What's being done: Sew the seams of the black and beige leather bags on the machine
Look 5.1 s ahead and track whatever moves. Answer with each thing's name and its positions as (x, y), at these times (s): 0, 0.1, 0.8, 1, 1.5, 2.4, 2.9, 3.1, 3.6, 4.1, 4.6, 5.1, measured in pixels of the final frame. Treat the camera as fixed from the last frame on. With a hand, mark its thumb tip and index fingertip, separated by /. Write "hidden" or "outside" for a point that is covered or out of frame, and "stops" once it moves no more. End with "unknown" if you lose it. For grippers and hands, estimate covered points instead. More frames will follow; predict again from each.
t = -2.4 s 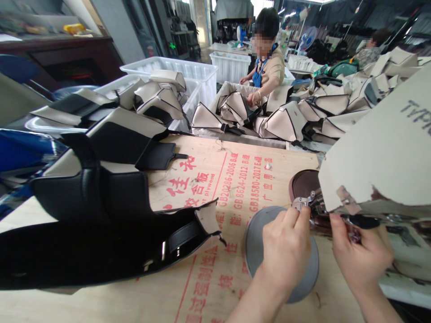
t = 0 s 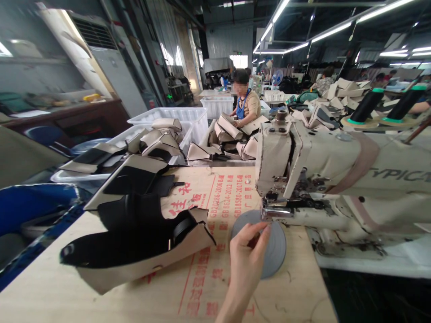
small pink thread snips: hidden (381, 279) (302, 256) (295, 245) (296, 238) (289, 213) (289, 211) (290, 211) (290, 211) (279, 213) (273, 210) (295, 240)
left hand: (268, 230)/(270, 230) (273, 236)/(276, 233) (275, 245)/(279, 240) (276, 246)/(281, 242) (268, 238)/(274, 233) (257, 207)/(261, 204) (259, 207)/(263, 204) (259, 208)/(263, 204) (260, 207)/(264, 205) (261, 207)/(265, 204) (259, 207)/(264, 204) (269, 231)/(275, 221)

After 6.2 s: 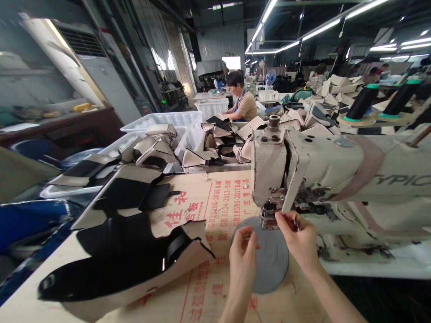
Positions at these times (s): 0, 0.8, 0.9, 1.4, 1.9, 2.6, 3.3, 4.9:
small pink thread snips: (297, 223) (284, 220) (282, 220) (297, 254) (293, 264) (287, 241) hidden (320, 245)
left hand: (257, 235)/(254, 231) (257, 233)/(257, 231) (255, 227)/(255, 220) (235, 221)/(237, 220) (253, 238)/(251, 248) (250, 210)/(248, 224) (215, 314)/(218, 299) unknown
right hand: (279, 218)/(279, 221) (273, 215)/(274, 218) (272, 215)/(273, 218) (281, 243)/(278, 231) (275, 254)/(274, 227) (278, 237)/(269, 224) (285, 220)/(276, 210) (305, 290)/(296, 273)

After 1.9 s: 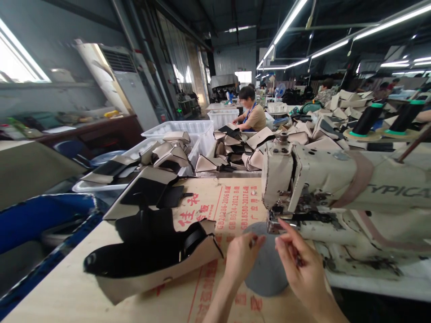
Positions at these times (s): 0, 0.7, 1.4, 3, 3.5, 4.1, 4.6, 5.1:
black and beige leather bag: (154, 256) (154, 256) (154, 256) hidden outside (262, 311) (269, 301) (271, 302)
small pink thread snips: (296, 257) (292, 237) hidden (326, 253) stops
left hand: (261, 236)/(259, 245) (259, 210)/(257, 223) (227, 297)/(229, 287) unknown
right hand: (281, 246)/(281, 223) (284, 233)/(276, 221) (291, 223)/(282, 213) (308, 288)/(300, 273) (246, 301)/(234, 267) (297, 266)/(283, 251) (294, 266)/(284, 252) (292, 270)/(284, 268)

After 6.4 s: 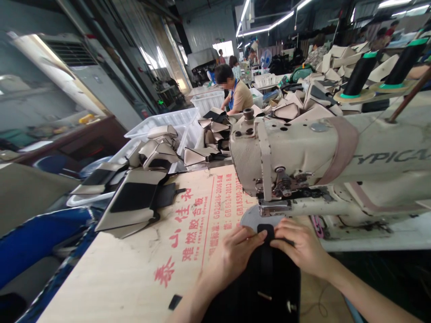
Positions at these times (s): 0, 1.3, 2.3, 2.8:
black and beige leather bag: (259, 283) (250, 300) (237, 310) (239, 301)
left hand: (257, 247)/(268, 234) (257, 236)/(263, 233) (242, 252)/(252, 238) (251, 240)/(259, 235)
right hand: (272, 243)/(276, 248) (269, 234)/(267, 235) (264, 238)/(264, 241) (265, 239)/(264, 240)

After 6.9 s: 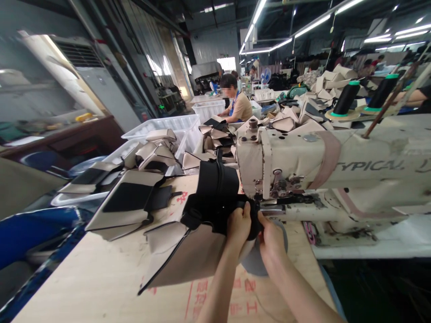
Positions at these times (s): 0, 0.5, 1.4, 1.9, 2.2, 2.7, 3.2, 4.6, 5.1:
black and beige leather bag: (201, 226) (202, 224) (203, 225) (204, 224) (203, 223) (204, 217) (205, 217) (202, 222) (202, 219)
left hand: (248, 203)/(250, 218) (247, 202)/(248, 215) (248, 204)/(248, 217) (247, 204)/(248, 217) (247, 203)/(248, 217) (248, 200)/(248, 211) (247, 199)/(247, 208) (256, 227)/(248, 213) (246, 220)/(247, 203)
right hand: (259, 211)/(256, 214) (258, 208)/(254, 213) (403, 241)/(410, 219) (388, 229)/(385, 215) (261, 213)/(262, 220) (260, 206)/(256, 219) (261, 206)/(261, 221) unknown

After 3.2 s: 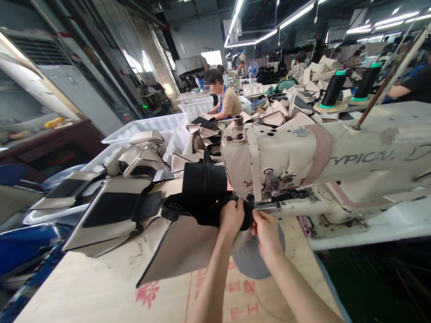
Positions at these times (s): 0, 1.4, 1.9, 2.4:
black and beige leather bag: (197, 224) (192, 232) (193, 227) (147, 270)
left hand: (240, 200)/(241, 209) (251, 230)/(242, 216) (241, 223)/(241, 204) (191, 270)/(198, 244)

